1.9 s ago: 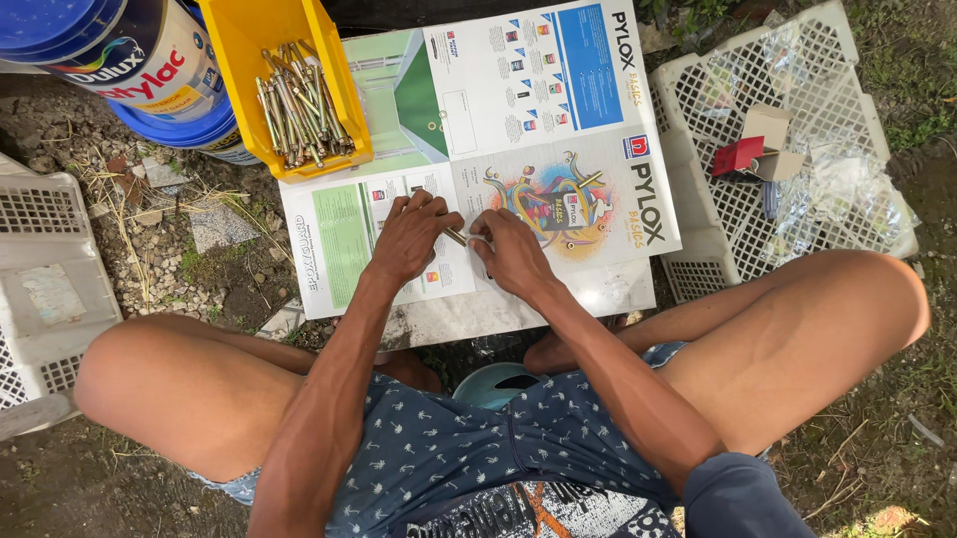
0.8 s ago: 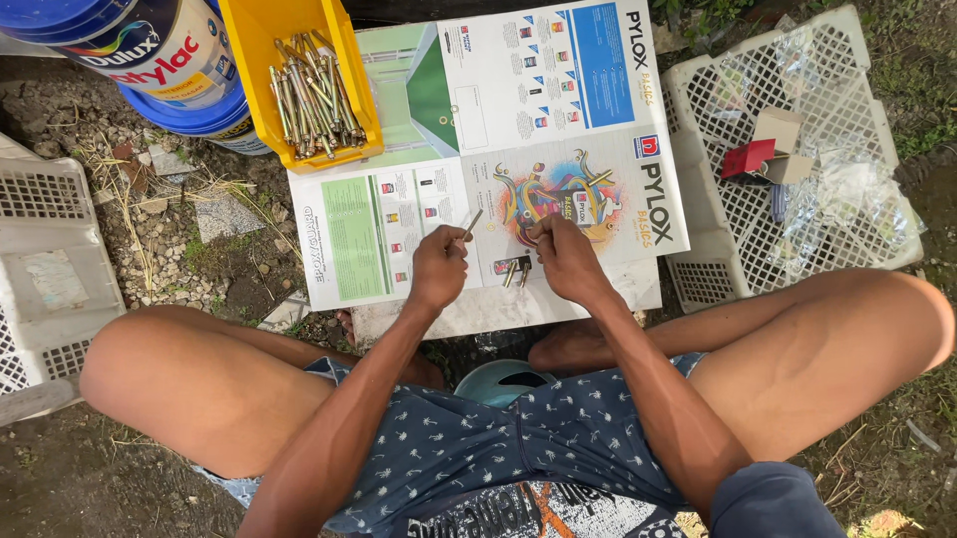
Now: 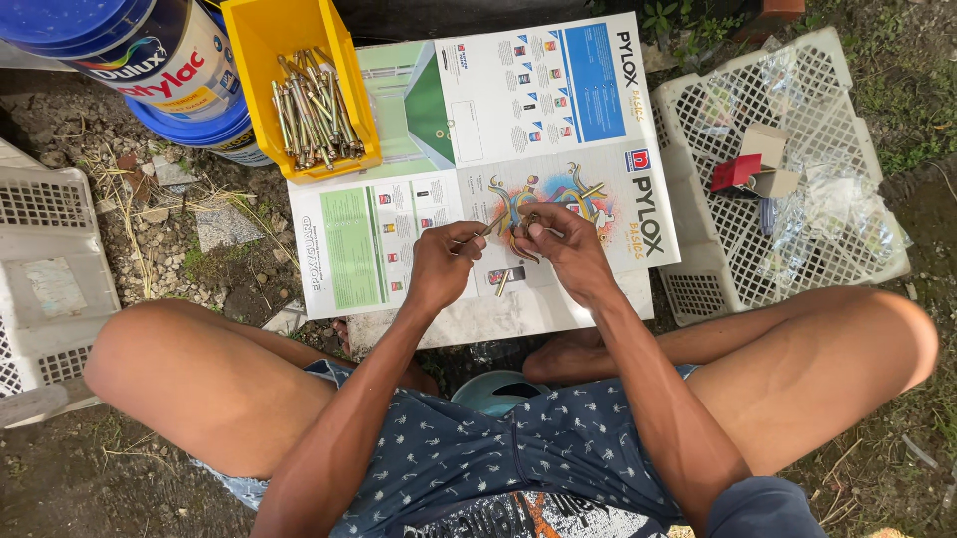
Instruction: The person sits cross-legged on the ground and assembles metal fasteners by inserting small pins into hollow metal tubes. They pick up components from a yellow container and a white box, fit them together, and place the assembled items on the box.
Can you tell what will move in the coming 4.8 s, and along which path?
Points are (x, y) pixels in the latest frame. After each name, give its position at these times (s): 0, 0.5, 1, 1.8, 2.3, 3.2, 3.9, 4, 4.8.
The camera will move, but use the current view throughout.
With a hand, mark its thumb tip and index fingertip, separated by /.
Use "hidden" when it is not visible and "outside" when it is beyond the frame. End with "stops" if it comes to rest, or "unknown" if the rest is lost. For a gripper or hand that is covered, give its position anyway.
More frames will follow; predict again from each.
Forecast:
long metal anchor bolt: (487, 230) (493, 228) (490, 223) (486, 227) (491, 231) (480, 211) (494, 224) (483, 238) (468, 245)
short metal sleeve tube: (525, 220) (523, 207) (526, 200) (517, 211) hidden hidden hidden hidden hidden
short metal sleeve tube: (502, 282) (502, 282) (502, 282) (502, 282) (502, 282) (504, 242) (509, 206) (497, 220) hidden
left hand: (479, 241)/(484, 231) (481, 242)/(487, 231) (477, 239)/(484, 228) (476, 236)/(484, 225) (491, 224)/(503, 205) (473, 223)/(477, 219) (484, 228)/(492, 223) (486, 225)/(497, 220) (479, 217)/(489, 216)
right hand: (529, 226)/(519, 209) (532, 207)/(526, 197) (531, 201)/(526, 191) (510, 220)/(517, 187) (484, 255)/(507, 205) (503, 239)/(508, 229) (515, 204)/(531, 186) (507, 212)/(528, 189) (515, 232)/(517, 225)

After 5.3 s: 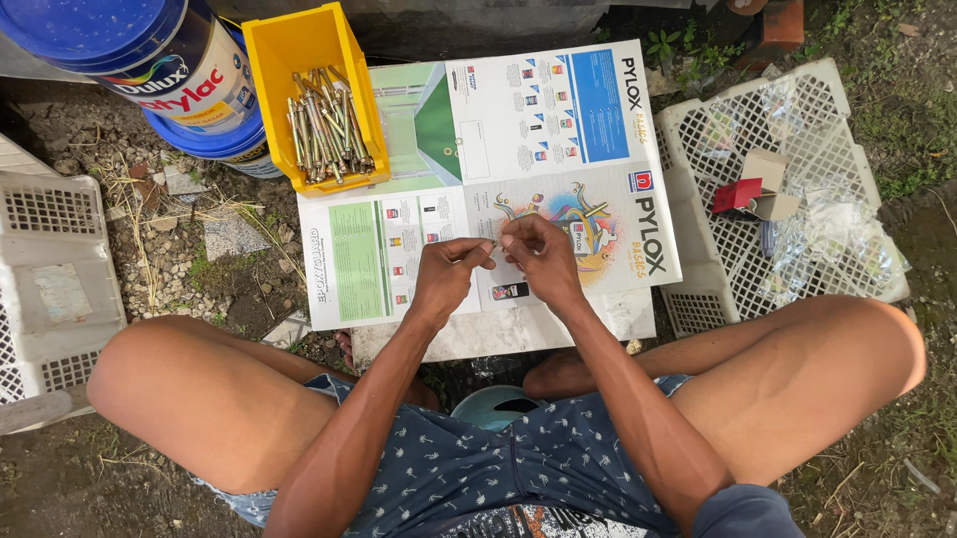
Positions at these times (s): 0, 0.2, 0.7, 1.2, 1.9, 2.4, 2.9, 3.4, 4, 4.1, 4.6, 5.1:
long metal anchor bolt: (484, 250) (487, 249) (485, 249) (493, 250) (515, 246) (511, 249) (506, 257) (506, 259) (508, 262) (508, 266) (508, 259) (506, 226)
small metal hex nut: hidden hidden hidden hidden (605, 258) (549, 247) (519, 253) (514, 255) (516, 257) (516, 257) (517, 259) (543, 230)
left hand: (487, 248)/(491, 244) (491, 247)/(497, 241) (491, 249)/(500, 239) (500, 248)/(502, 241) (523, 244)/(520, 237) (523, 252)/(521, 247) (512, 254)/(508, 248) (510, 255)/(507, 249) (514, 258)/(511, 251) (515, 261)/(515, 255) (512, 260)/(510, 252) (471, 220)/(482, 225)
right hand: (503, 237)/(503, 231) (504, 241)/(507, 235) (494, 254)/(501, 243) (492, 269)/(512, 235) (613, 265)/(605, 255) (549, 251)/(548, 235) (521, 256)/(518, 244) (517, 256)/(513, 247) (515, 246)/(525, 264) (518, 241)/(530, 271) (519, 263)/(515, 251) (542, 231)/(538, 226)

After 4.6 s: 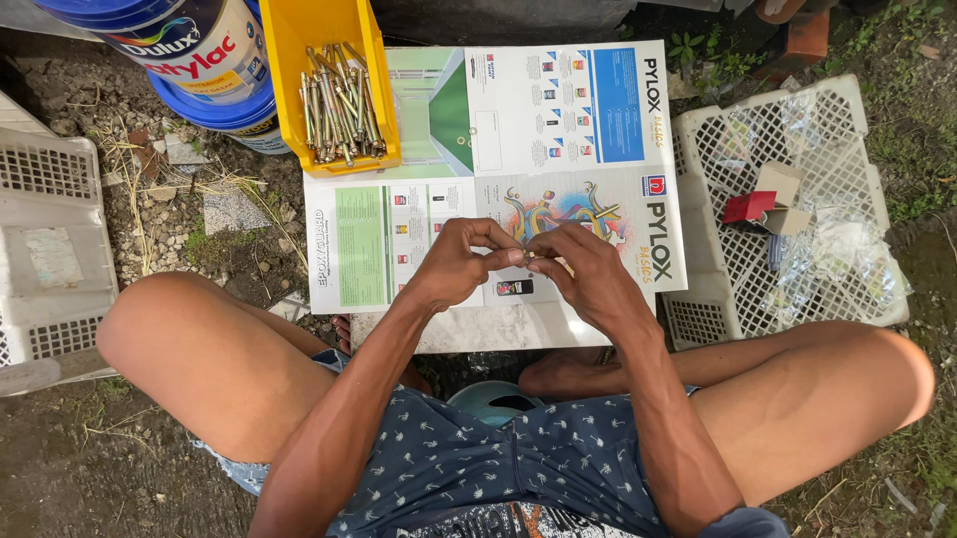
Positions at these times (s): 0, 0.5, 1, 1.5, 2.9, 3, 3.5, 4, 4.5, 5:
long metal anchor bolt: (520, 256) (521, 221) (494, 218) (484, 224) (495, 224) (499, 224) (512, 226) (498, 226) (490, 225) (493, 219)
small metal hex nut: (531, 256) (560, 228) (526, 237) hidden (596, 246) (593, 255) (548, 240) (532, 236) (523, 235) (528, 228)
left hand: (524, 256)/(522, 248) (485, 212)/(495, 218) (456, 188)/(472, 193) (455, 192)/(467, 197) (462, 211)/(475, 220) (466, 209)/(480, 219) (479, 203)/(492, 215) (464, 203)/(476, 214) (454, 200)/(463, 214) (458, 202)/(470, 203)
right hand: (532, 260)/(529, 247) (558, 229)/(554, 224) (524, 241)/(525, 233) (513, 246)/(499, 262) (607, 252)/(598, 241) (591, 270)/(589, 256) (550, 250)/(556, 235) (531, 246)/(538, 234) (523, 243)/(528, 234) (535, 229)/(531, 227)

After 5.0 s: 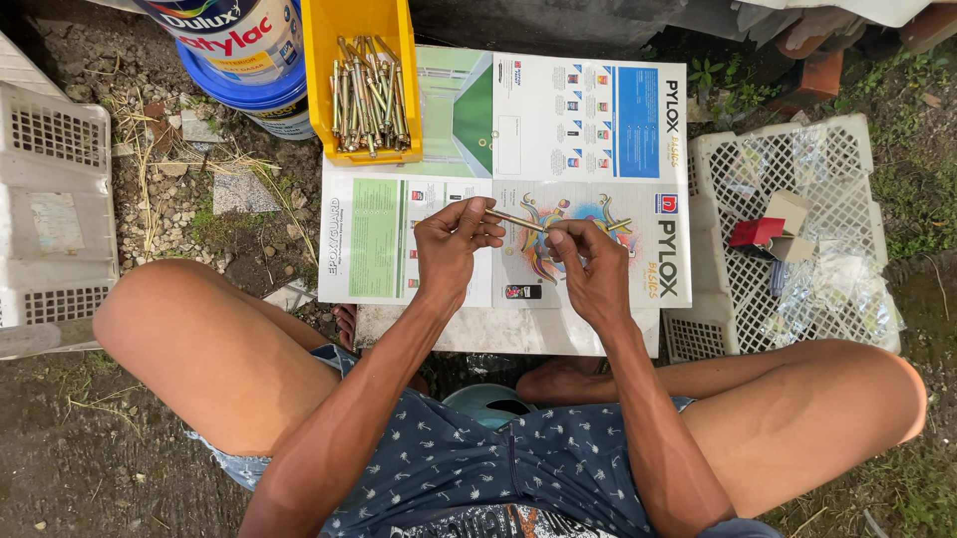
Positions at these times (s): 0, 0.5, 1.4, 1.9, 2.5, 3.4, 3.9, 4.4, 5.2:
long metal anchor bolt: (514, 220) (511, 226) (516, 224) (499, 223) (493, 231) (480, 245) (484, 248) (480, 241) (472, 230)
small metal hex nut: (549, 232) hidden hidden hidden hidden hidden (495, 260) (494, 252) (493, 248)
left hand: (481, 200)/(492, 203) (475, 203)/(490, 209) (479, 192)/(499, 201) (466, 189)/(483, 200) (466, 193)/(479, 199) (448, 181)/(467, 192) (441, 190)/(459, 197) (431, 192)/(449, 195) (431, 190)/(449, 192)
right hand: (556, 233)/(552, 230) (544, 243)/(545, 241) (549, 233)/(557, 257) (524, 251)/(532, 258) (515, 255)/(524, 266) (488, 258)/(479, 280) (486, 265)/(495, 259) (492, 259)/(501, 250) (493, 257)/(502, 240)

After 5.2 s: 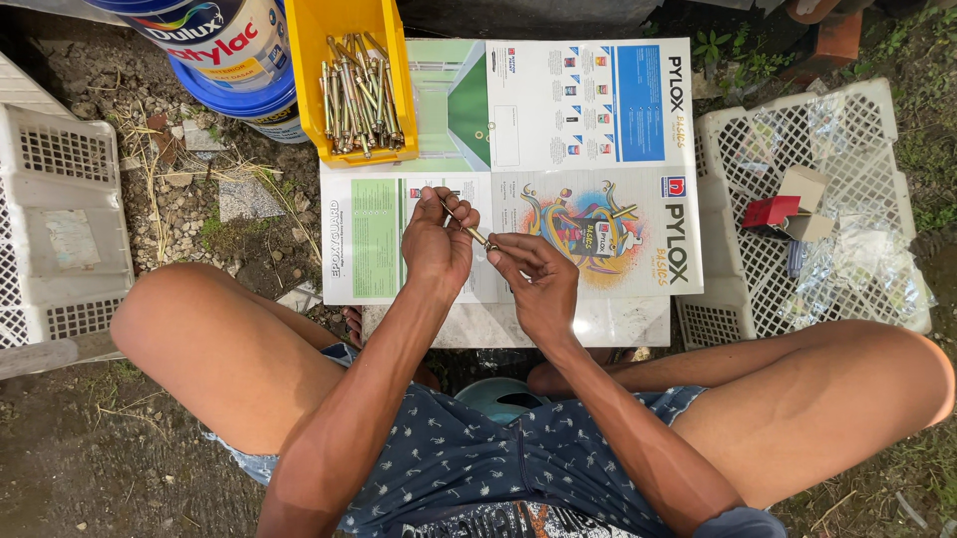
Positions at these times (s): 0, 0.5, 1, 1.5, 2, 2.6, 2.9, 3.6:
long metal anchor bolt: (468, 227) (468, 224) (474, 219) (474, 221) (477, 230) (485, 238) (484, 241) (483, 225)
left hand: (425, 188)/(444, 190) (425, 190)/(445, 190) (430, 191)/(451, 188) (432, 188)/(454, 187) (433, 181)/(456, 186) (443, 180)/(465, 189) (433, 187)/(455, 194) (432, 170)/(456, 177)
right hand: (490, 254)/(498, 237) (493, 252)/(498, 242) (504, 245)/(510, 234) (497, 250)/(505, 239) (482, 263)/(503, 240) (502, 246)/(489, 276) (483, 259)/(501, 263) (503, 225)/(492, 263)

